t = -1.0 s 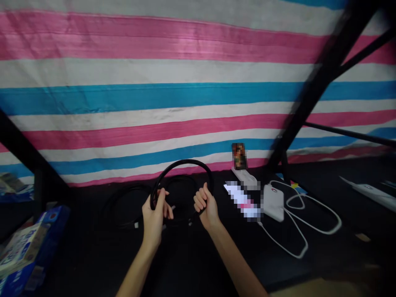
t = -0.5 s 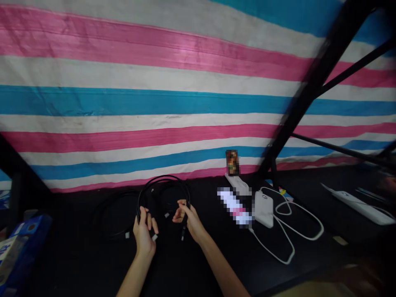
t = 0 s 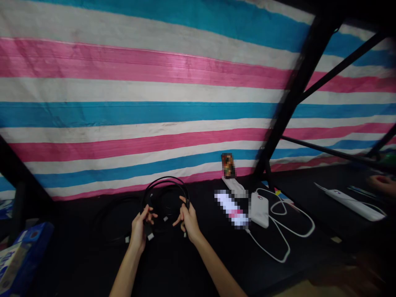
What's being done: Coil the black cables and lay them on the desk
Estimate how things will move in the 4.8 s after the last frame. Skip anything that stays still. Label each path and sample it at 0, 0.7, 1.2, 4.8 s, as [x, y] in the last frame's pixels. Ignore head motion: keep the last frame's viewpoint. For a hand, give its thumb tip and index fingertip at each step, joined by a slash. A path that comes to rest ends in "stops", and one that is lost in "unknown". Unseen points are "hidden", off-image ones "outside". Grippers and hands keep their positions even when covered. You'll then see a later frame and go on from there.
left hand: [150, 206]/[151, 210] [153, 205]/[150, 204] [150, 208]/[148, 201] unknown

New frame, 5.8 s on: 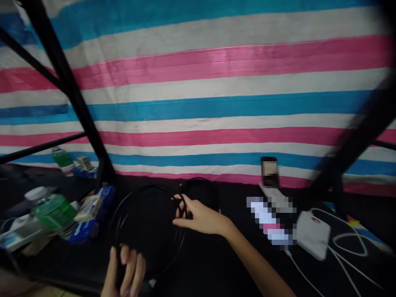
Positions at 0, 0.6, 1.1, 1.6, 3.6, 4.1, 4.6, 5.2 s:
black cable: [148, 231] [156, 239] [205, 249] [209, 270] outside outside outside outside
left hand: [118, 247]/[127, 264] [122, 245]/[132, 242] [146, 258]/[147, 244] [192, 261]/[191, 248] outside outside outside outside
right hand: [174, 223]/[171, 201] [185, 206]/[179, 205] [228, 233]/[222, 230] [233, 257]/[228, 245] unknown

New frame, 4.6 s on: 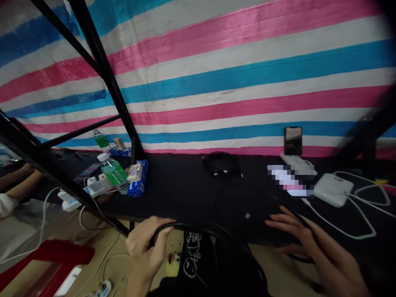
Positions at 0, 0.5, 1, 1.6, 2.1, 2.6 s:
black cable: [207, 252] [194, 247] [213, 231] [211, 213] [233, 217] [239, 204]
left hand: [166, 220]/[173, 223] [163, 214]/[166, 220] [172, 216]/[176, 210] [183, 199]/[181, 224] [213, 209]/[213, 205] [221, 190]/[220, 202]

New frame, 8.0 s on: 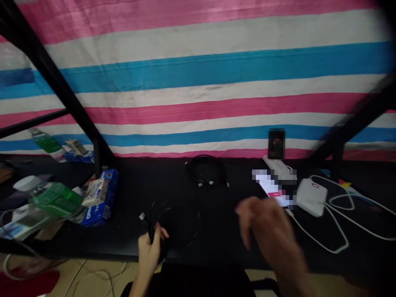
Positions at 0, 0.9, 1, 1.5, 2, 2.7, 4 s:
black cable: [174, 223] [197, 238] [194, 238] [192, 227] [198, 224] [206, 202] [219, 245]

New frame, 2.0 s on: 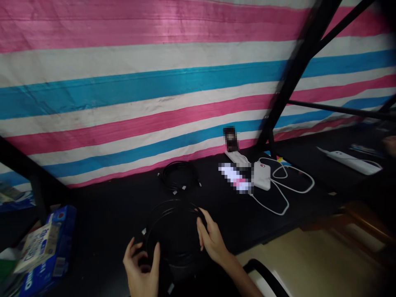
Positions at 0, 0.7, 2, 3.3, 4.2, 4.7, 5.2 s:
black cable: [174, 235] [177, 210] [189, 250] [180, 179] [178, 175] [179, 174] [180, 179]
left hand: [158, 244]/[134, 236] [168, 221]/[173, 233] [175, 247]/[172, 267] [165, 174]/[169, 183] [160, 186]/[159, 182] [167, 187]/[169, 181] [179, 196]/[181, 186]
right hand: [196, 219]/[192, 208] [196, 201]/[193, 197] [202, 236]/[207, 212] [195, 180]/[193, 179] [199, 169]/[199, 167] [199, 170]/[197, 168] [197, 171]/[197, 171]

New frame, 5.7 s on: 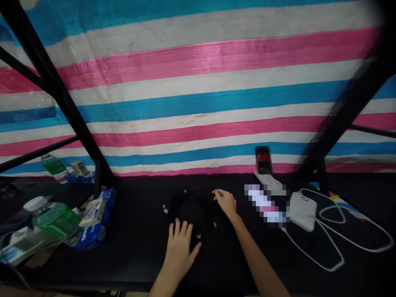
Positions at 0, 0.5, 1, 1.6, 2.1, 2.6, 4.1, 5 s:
black cable: [191, 213] [184, 211] [150, 192] [151, 189] [153, 192] stops
black cable: [189, 211] [183, 209] [150, 190] [150, 187] [151, 187] hidden [206, 220] [208, 222]
black cable: [191, 214] [184, 213] [150, 194] [151, 191] [153, 194] stops
left hand: [197, 239]/[195, 223] [194, 228]/[195, 215] [160, 205]/[158, 200] [162, 198]/[160, 197] [152, 193]/[153, 192] unknown
right hand: [215, 190]/[212, 193] [215, 191]/[213, 194] [214, 192]/[212, 195] [214, 192]/[212, 195] [214, 191]/[211, 194] [214, 189]/[210, 193] [204, 197]/[203, 194] [204, 198]/[202, 193]

